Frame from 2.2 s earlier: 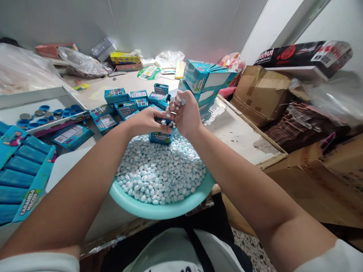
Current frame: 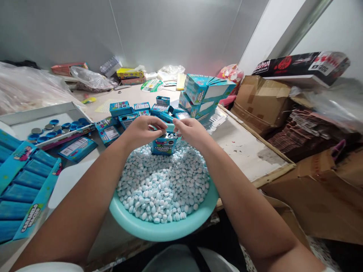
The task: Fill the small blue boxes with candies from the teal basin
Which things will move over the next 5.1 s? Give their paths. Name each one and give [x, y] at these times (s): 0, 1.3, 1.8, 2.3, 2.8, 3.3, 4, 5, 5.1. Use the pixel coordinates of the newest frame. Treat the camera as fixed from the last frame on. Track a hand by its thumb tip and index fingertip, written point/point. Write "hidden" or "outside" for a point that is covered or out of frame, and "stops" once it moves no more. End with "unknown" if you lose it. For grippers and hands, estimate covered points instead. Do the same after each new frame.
small blue candy box: [164, 144] [163, 145] [164, 144] [166, 146] [166, 145] [166, 146] [168, 143] [81, 172] [68, 176]
left hand: [167, 132]/[167, 130] [167, 125]/[168, 128] [163, 119]/[165, 126] [177, 136]/[179, 138] [177, 141]/[179, 141] [176, 148]/[174, 144] [175, 146]/[174, 142] unknown
right hand: [170, 120]/[176, 132] [170, 119]/[168, 126] [170, 121]/[165, 121] [175, 127]/[173, 124] [176, 126]/[174, 127] [173, 129]/[172, 131] [173, 128]/[174, 134] [158, 171]/[151, 160] [146, 168]/[139, 160]

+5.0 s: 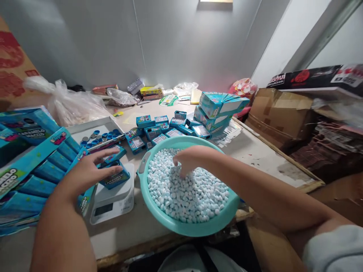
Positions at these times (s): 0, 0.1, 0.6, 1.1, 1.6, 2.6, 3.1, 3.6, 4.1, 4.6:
small blue candy box: [120, 172] [111, 175] [111, 175] [110, 175] [144, 141] [108, 173] [109, 173] [112, 174] [132, 157] [134, 161]
right hand: [181, 176]/[173, 166] [172, 172]/[165, 166] [169, 178]/[163, 177] [169, 167]/[166, 168] [159, 139]/[155, 146] [155, 168]/[156, 164] [167, 167]/[163, 168] unknown

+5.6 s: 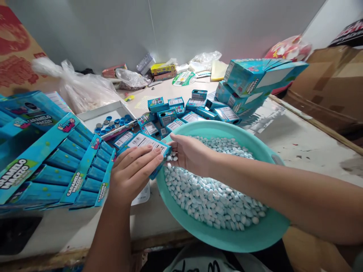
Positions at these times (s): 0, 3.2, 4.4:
small blue candy box: [147, 150] [139, 149] [119, 164]
left hand: [152, 166]/[165, 158] [142, 159]/[155, 153] [104, 160]/[66, 133]
right hand: [170, 136]/[165, 145] [177, 142]/[169, 144] [181, 151]/[167, 151]

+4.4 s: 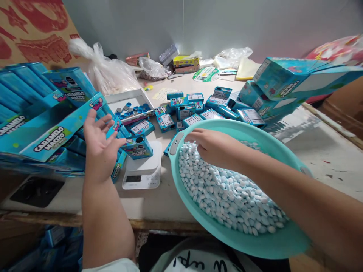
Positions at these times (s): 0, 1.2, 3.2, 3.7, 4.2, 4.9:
small blue candy box: [138, 147] [139, 141] hidden [71, 90] hidden hidden
left hand: [125, 141]/[96, 110] [150, 140]/[147, 133] unknown
right hand: [200, 145]/[184, 143] [199, 139]/[188, 145] [191, 145]/[183, 142] [195, 139]/[189, 140] [192, 149]/[182, 146] [193, 146]/[184, 147]

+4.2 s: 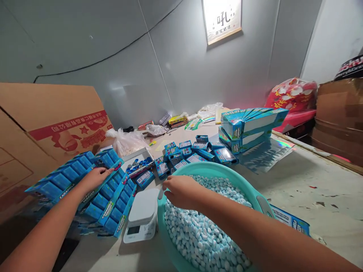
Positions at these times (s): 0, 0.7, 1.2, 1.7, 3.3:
left hand: [115, 171]/[107, 180] [107, 174]/[102, 183] [110, 173]/[105, 182] [122, 165]/[116, 168] [178, 176]/[176, 171]
right hand: [167, 195]/[163, 194] [167, 193]/[164, 195] [169, 191]/[168, 195] [172, 213]/[168, 194] [189, 179]/[195, 181]

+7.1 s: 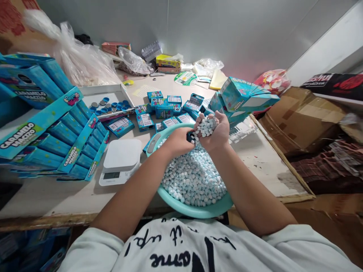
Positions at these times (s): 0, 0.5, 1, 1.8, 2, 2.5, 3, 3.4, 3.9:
left hand: [194, 144]/[198, 140] [199, 144]/[200, 140] [200, 145]/[198, 141] [198, 145]/[199, 140] [198, 145]/[198, 140] [199, 143]/[197, 138] [199, 142]/[195, 133] [199, 142]/[196, 135] [197, 142]/[195, 141]
right hand: [217, 107]/[213, 117] [216, 106]/[209, 119] [214, 106]/[206, 119] [205, 108]/[204, 123] [207, 108]/[204, 125] [212, 109]/[204, 117] [190, 179]/[189, 166] [201, 145]/[198, 149] [204, 115]/[206, 117]

